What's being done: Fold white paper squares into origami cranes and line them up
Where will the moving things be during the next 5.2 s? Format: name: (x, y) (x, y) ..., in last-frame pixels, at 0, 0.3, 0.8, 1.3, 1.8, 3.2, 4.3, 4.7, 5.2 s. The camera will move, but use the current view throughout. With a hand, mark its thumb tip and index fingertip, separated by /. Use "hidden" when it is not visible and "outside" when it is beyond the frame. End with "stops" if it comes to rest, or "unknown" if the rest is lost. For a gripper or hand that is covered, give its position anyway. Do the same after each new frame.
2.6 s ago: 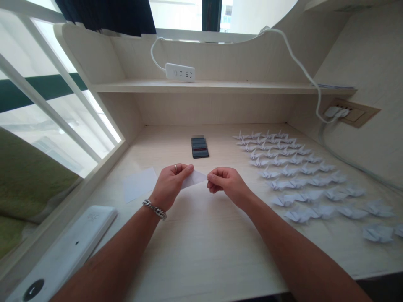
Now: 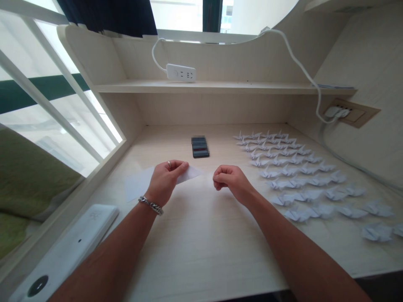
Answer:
folded white origami paper: (190, 174) (196, 174) (204, 190) (213, 179) (202, 191) (197, 170) (203, 170) (198, 172) (194, 174)
left hand: (192, 165)/(189, 169) (196, 166)/(193, 170) (203, 180)/(204, 185) (199, 177)/(200, 180) (203, 180)/(201, 184) (200, 169)/(196, 172) (205, 175)/(201, 171) (206, 177)/(200, 162) (200, 176)/(199, 165)
right hand: (214, 178)/(215, 181) (209, 172)/(210, 175) (208, 175)/(210, 178) (220, 164)/(221, 168) (210, 182)/(208, 184) (201, 179)/(197, 174) (206, 177)/(202, 173) (209, 178)/(204, 177) (207, 179)/(200, 180)

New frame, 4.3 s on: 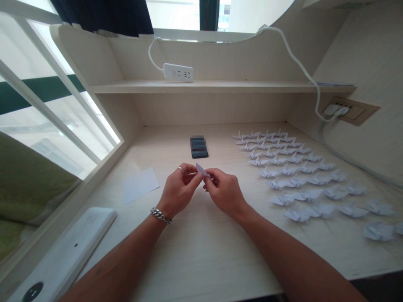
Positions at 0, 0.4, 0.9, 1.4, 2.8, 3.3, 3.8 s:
folded white origami paper: (201, 171) (197, 173) (193, 175) (194, 177) (210, 183) (209, 186) (207, 185)
left hand: (204, 176)/(199, 172) (205, 178)/(199, 163) (199, 177)/(198, 166) (198, 177)/(199, 166) (205, 177)/(205, 172) (204, 178)/(204, 177) (204, 178)/(204, 175)

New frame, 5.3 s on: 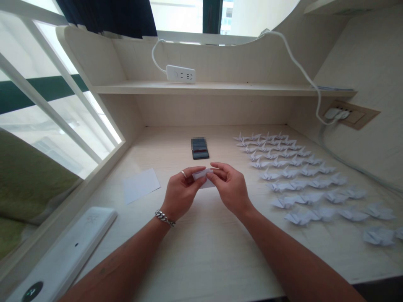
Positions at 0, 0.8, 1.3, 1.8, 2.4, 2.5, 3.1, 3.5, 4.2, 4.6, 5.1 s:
left hand: (207, 179)/(205, 169) (207, 179)/(205, 170) (207, 180)/(205, 174) (207, 179)/(205, 170) (207, 179)/(207, 171) (207, 179)/(207, 172) (208, 180)/(204, 168) (206, 176)/(203, 170) (212, 182)/(207, 187) stops
right hand: (208, 174)/(209, 165) (209, 174)/(205, 167) (208, 174)/(205, 172) (208, 173)/(205, 170) (208, 174)/(205, 172) (207, 174)/(205, 173) (208, 174)/(207, 176) (209, 172)/(210, 172) (215, 165)/(215, 168) (212, 167)/(213, 170) (212, 167)/(212, 171)

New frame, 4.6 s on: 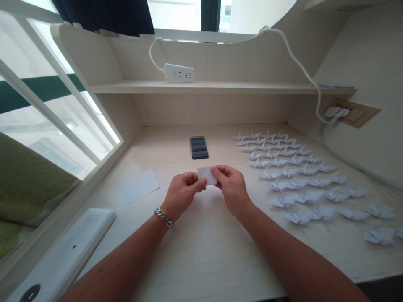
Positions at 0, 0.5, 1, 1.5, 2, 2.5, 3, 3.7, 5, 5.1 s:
left hand: (209, 180)/(206, 184) (208, 178)/(205, 185) (209, 179)/(205, 185) (210, 181)/(206, 188) (209, 179)/(203, 187) (204, 173)/(197, 184) (199, 169)/(196, 187) (210, 183)/(198, 195) (205, 173)/(202, 178) (205, 173)/(202, 179)
right hand: (212, 167)/(212, 170) (211, 167)/(211, 171) (210, 171)/(216, 166) (213, 168)/(220, 165) (209, 171)/(216, 167) (206, 174)/(214, 169) (208, 173)/(216, 169) (211, 172)/(219, 167) (200, 179)/(207, 181) (201, 178)/(207, 180)

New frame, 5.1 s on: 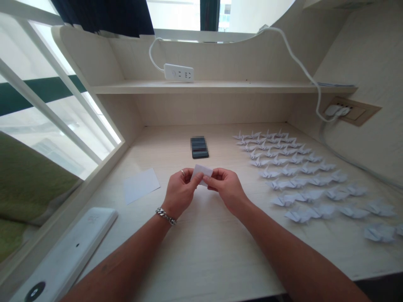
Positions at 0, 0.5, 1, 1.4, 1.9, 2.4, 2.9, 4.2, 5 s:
folded white origami paper: (202, 174) (202, 174) (205, 178) (203, 179) (203, 182) (203, 184) (208, 175) (201, 183) (202, 177)
left hand: (206, 172)/(203, 178) (205, 173)/(202, 178) (206, 173)/(205, 178) (204, 171)/(202, 174) (206, 173)/(203, 177) (203, 170)/(202, 179) (209, 180)/(205, 180) (202, 171)/(199, 176) (202, 177)/(197, 171)
right hand: (201, 177)/(207, 179) (204, 174)/(209, 178) (203, 175)/(206, 177) (204, 173)/(206, 177) (204, 174)/(205, 179) (203, 175)/(205, 180) (211, 167)/(213, 170) (204, 175)/(203, 174) (207, 176)/(206, 174)

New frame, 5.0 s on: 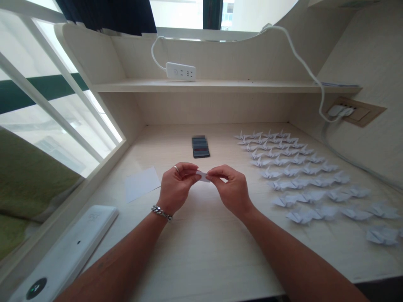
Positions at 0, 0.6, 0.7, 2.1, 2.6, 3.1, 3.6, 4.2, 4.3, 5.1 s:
folded white origami paper: (203, 176) (202, 177) (202, 177) (202, 177) (202, 176) (202, 175) (204, 179) (202, 187) (201, 184) (199, 180)
left hand: (203, 176)/(198, 170) (201, 177)/(195, 182) (201, 177)/(192, 180) (202, 171)/(199, 175) (204, 174)/(200, 178) (203, 173)/(198, 179) (205, 175)/(202, 177) (203, 177)/(200, 180) (200, 174)/(196, 178) (197, 171)/(194, 174)
right hand: (208, 176)/(207, 174) (212, 176)/(206, 182) (212, 176)/(206, 182) (210, 169)/(210, 167) (204, 174)/(207, 177) (206, 172)/(209, 180) (209, 172)/(209, 178) (208, 179)/(207, 182) (210, 177)/(209, 181) (210, 177)/(209, 179)

